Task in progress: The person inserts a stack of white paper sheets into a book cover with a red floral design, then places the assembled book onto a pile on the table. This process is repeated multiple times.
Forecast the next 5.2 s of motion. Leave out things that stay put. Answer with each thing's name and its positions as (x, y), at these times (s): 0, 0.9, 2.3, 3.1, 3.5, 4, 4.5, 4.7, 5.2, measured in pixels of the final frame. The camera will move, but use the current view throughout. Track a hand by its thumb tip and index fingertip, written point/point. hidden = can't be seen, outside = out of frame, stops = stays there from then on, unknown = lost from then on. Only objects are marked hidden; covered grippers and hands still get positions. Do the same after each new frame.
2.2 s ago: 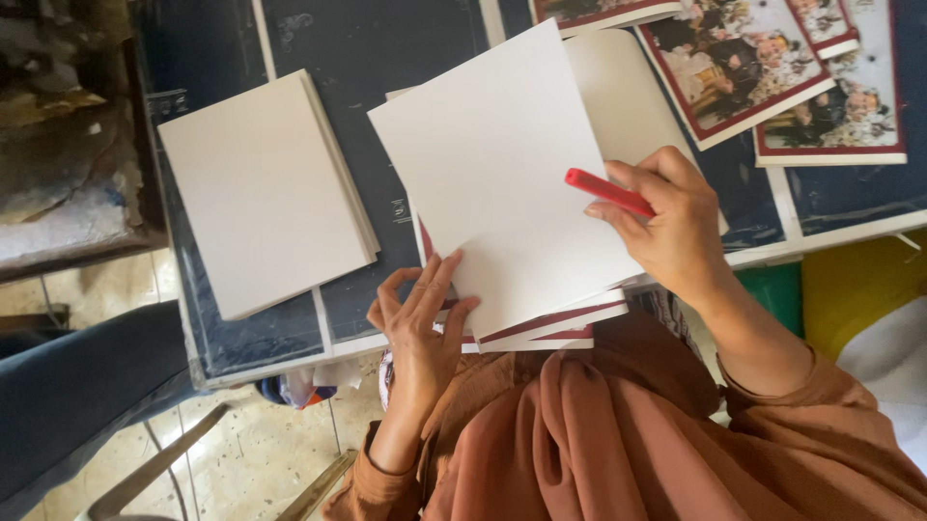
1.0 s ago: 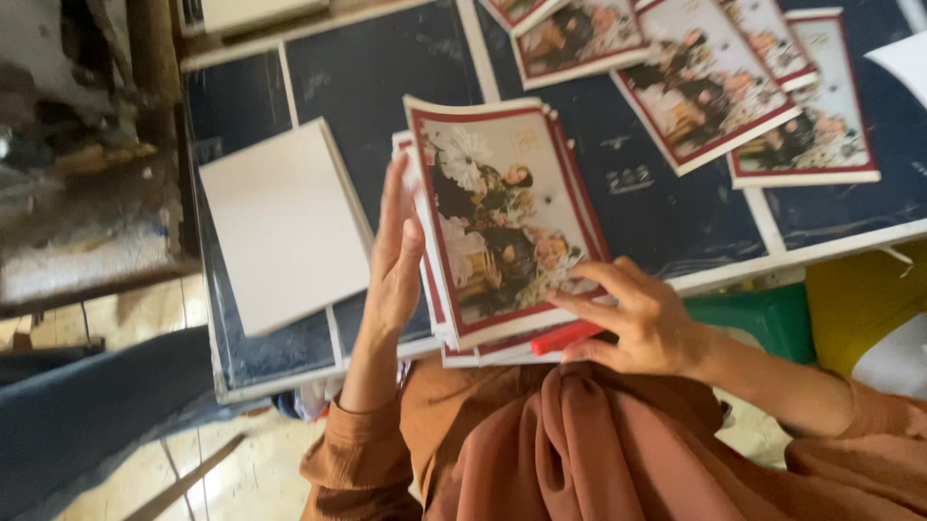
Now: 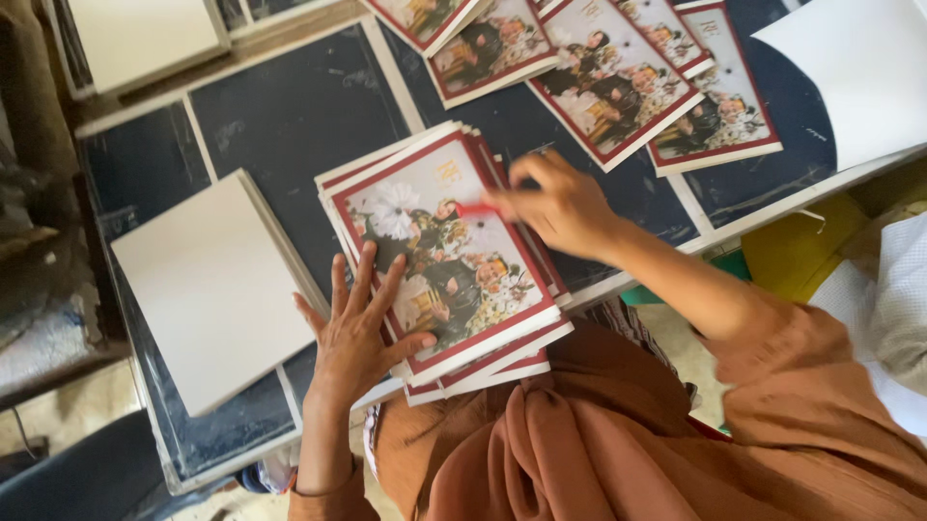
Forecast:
red utility knife: (485, 210) (379, 20) (672, 216) (578, 288) (566, 278) (614, 251) (570, 274) (547, 252) (494, 252)
red floral book cover: (608, 80) outside (502, 243) (447, 252) (448, 244) (490, 200) (558, 200) (519, 163) (487, 171)
white paper sheet: (214, 289) (214, 289) (203, 292) (81, 280) (110, 279) (164, 256) (386, 181) (406, 195) (403, 215)
left hand: (437, 342)/(401, 260) (391, 290)/(386, 262) (213, 347)/(144, 363) (186, 438)/(142, 440) (206, 441)/(153, 442) (251, 406)/(211, 404) (381, 325)/(329, 299) (387, 314)/(345, 274) (392, 316)/(359, 273)
right hand: (506, 207)/(492, 199) (403, 53)/(410, 60) (655, 237)/(703, 250) (593, 317)/(587, 243) (598, 281)/(591, 253) (657, 212)/(641, 220) (543, 291)/(543, 241) (510, 269)/(516, 221) (497, 267)/(505, 226)

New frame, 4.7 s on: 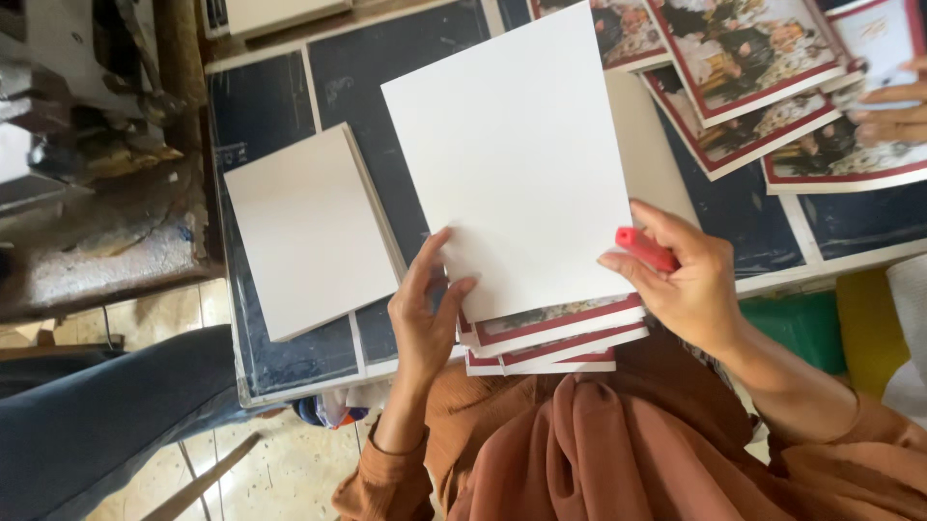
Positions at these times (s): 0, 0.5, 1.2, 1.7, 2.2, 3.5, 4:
red utility knife: (646, 249) (583, 240) (610, 287) (721, 338) (582, 341) outside (670, 144)
red floral book cover: (645, 152) (612, 154) (612, 154) (612, 197) (515, 212) (526, 227) (526, 227)
white paper sheet: (514, 166) (500, 187) (506, 202) (522, 219) hidden hidden hidden
red floral book cover: (746, 43) (746, 43) (746, 43) (746, 43) (746, 43) (561, 59) (527, 192)
left hand: (470, 280)/(439, 233) (467, 284)/(445, 237) (476, 285)/(473, 229) (570, 296)/(567, 225) (493, 316)/(466, 216) (497, 255)/(489, 226) (467, 275)/(458, 268)
right hand: (601, 260)/(620, 212) (582, 255)/(601, 216) (606, 271)/(621, 230) (659, 344)/(684, 270) (573, 358)/(571, 295) (582, 53)/(592, 75) (601, 191)/(597, 193)

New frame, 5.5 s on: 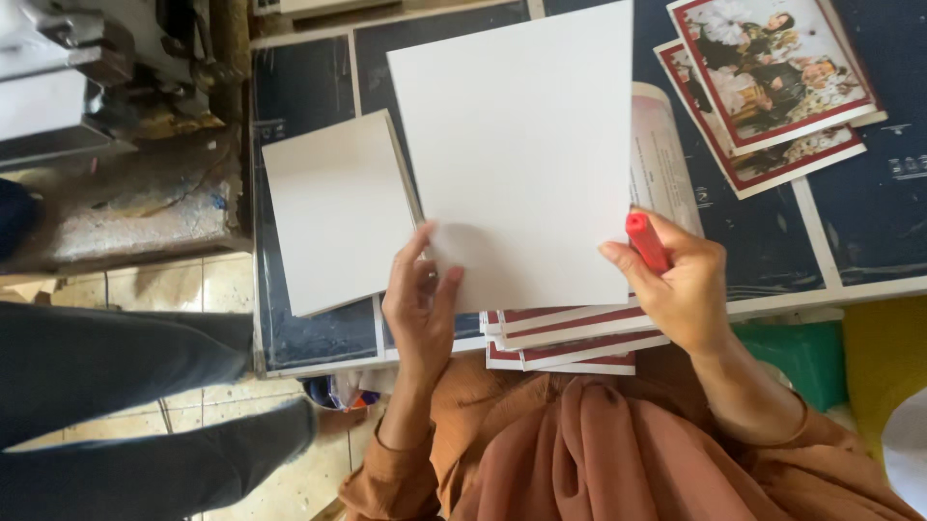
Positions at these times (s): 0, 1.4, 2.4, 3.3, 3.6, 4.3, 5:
red utility knife: (646, 243) (751, 313) (602, 321) (715, 45) (694, 107) (802, 37) outside
red floral book cover: (662, 166) (677, 201) (558, 213) (574, 218) stops
white paper sheet: (519, 159) (555, 215) hidden hidden hidden hidden hidden
red floral book cover: (775, 65) (775, 65) (775, 65) (792, 46) (786, 54) (761, 60) outside
left hand: (458, 270)/(413, 227) (613, 288)/(615, 216) (524, 293)/(510, 214) (517, 286)/(510, 210) (518, 285)/(511, 211) (517, 285)/(511, 212) (499, 278)/(493, 217)
right hand: (602, 251)/(623, 211) (702, 342)/(722, 340) (612, 330)/(598, 290) (684, 76)/(729, 70) (710, 132)/(723, 130) (770, 74)/(797, 72) (922, 84)/outside

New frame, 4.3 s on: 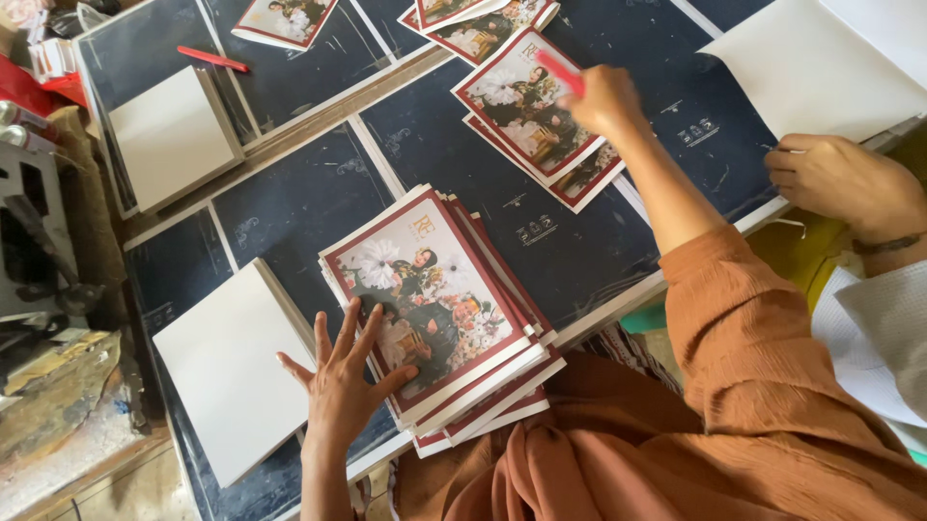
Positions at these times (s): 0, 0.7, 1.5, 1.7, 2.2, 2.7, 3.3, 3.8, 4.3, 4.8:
red utility knife: (561, 72) (694, 71) (689, 89) (645, 142) (610, 170) (388, 95) (516, 131) (505, 165) (516, 148) (504, 146)
red floral book cover: (533, 104) (633, 9) (629, 25) (718, 36) (688, 40) (229, 132) (143, 245) stops
red floral book cover: (579, 171) (579, 171) (579, 171) (579, 171) (579, 171) (579, 171) (549, 134) (557, 126) stops
left hand: (412, 369)/(379, 308) (398, 368)/(370, 317) (398, 368)/(367, 317) (396, 369)/(367, 318) (396, 369)/(366, 320) (405, 365)/(370, 318) (414, 363)/(379, 317) (410, 370)/(379, 317) (391, 376)/(376, 321) (384, 373)/(372, 323)
right hand: (553, 106)/(574, 96) (659, 74)/(675, 65) (657, 74)/(670, 78) (667, 80)/(652, 83) (620, 109)/(593, 106) (342, 101)/(355, 109) (523, 152)/(546, 141) (545, 171)/(547, 176) (544, 164)/(545, 165) (533, 165)/(544, 159)

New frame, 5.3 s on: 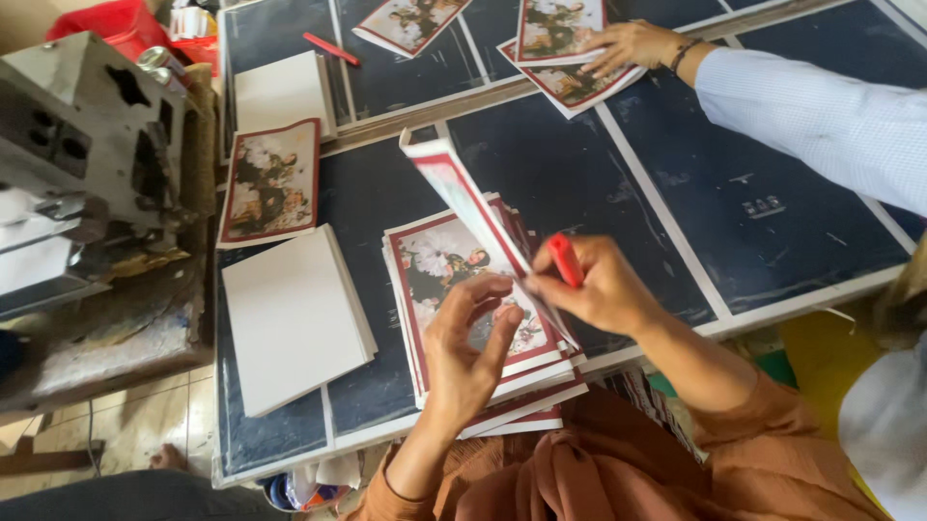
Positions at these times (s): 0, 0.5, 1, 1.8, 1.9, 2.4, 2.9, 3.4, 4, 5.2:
red utility knife: (565, 260) (530, 296) (531, 280) (551, 301) (572, 286) (707, 199) (694, 215) (622, 293) (651, 330) (550, 312)
red floral book cover: (471, 203) (447, 257) (458, 249) (488, 233) (483, 260) (498, 267) (482, 285) stops
white paper sheet: (294, 321) (294, 321) (294, 321) (294, 321) (294, 321) (294, 321) (288, 313) (310, 258) (496, 256) (462, 281)
left hand: (525, 312)/(509, 285) (489, 314)/(472, 308) (473, 316)/(468, 310) (455, 319)/(455, 310) (451, 321)/(451, 312) (390, 328)/(393, 320) (293, 343)/(218, 356) (315, 360)/(296, 362) (427, 366)/(414, 327) (442, 372)/(422, 332)
right hand: (536, 291)/(536, 280) (492, 329)/(500, 317) (514, 311)/(511, 309) (517, 316)/(517, 322) (524, 312)/(526, 315) (669, 215)/(673, 213) (675, 225)/(695, 203) (592, 290)/(588, 266) (582, 319)/(593, 306) (538, 317)/(551, 289)

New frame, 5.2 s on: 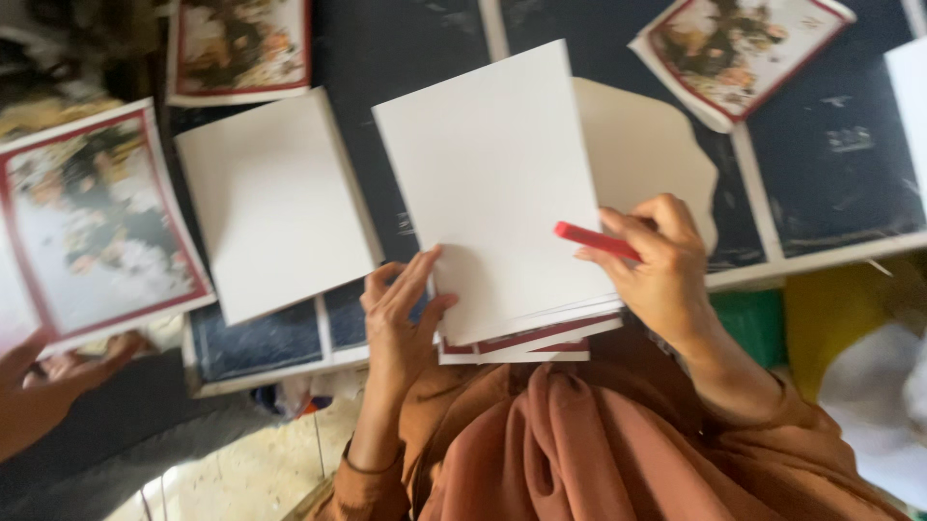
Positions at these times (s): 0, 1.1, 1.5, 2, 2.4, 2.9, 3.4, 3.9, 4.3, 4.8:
red utility knife: (597, 242) (749, 184) (722, 226) (541, 316) (564, 292) (615, 232) (628, 16) (608, 38) (641, 26) (582, 245)
red floral book cover: (637, 174) (603, 201) (622, 194) (489, 208) (492, 207) (501, 215) (508, 210) stops
white paper sheet: (492, 191) (524, 209) (505, 227) hidden hidden hidden hidden hidden hidden hidden
red floral book cover: (739, 51) (739, 51) (739, 51) (739, 51) (739, 51) (739, 51) (753, 31) (745, 35) (732, 42) (573, 160)
left hand: (455, 296)/(435, 249) (556, 290)/(564, 209) (500, 249)/(497, 181) (511, 282)/(498, 215) (536, 276)/(510, 211) (521, 269)/(515, 211) (518, 270)/(510, 211) (509, 268)/(500, 211) (518, 265)/(504, 210) (477, 255)/(475, 257)
right hand: (580, 246)/(602, 213) (735, 189)/(722, 194) (680, 254)/(660, 237) (550, 318)/(533, 284) (559, 294)/(538, 265) (586, 238)/(572, 232) (599, 40)/(648, 28) (619, 55)/(638, 44) (640, 64)/(649, 72) (562, 251)/(564, 254)

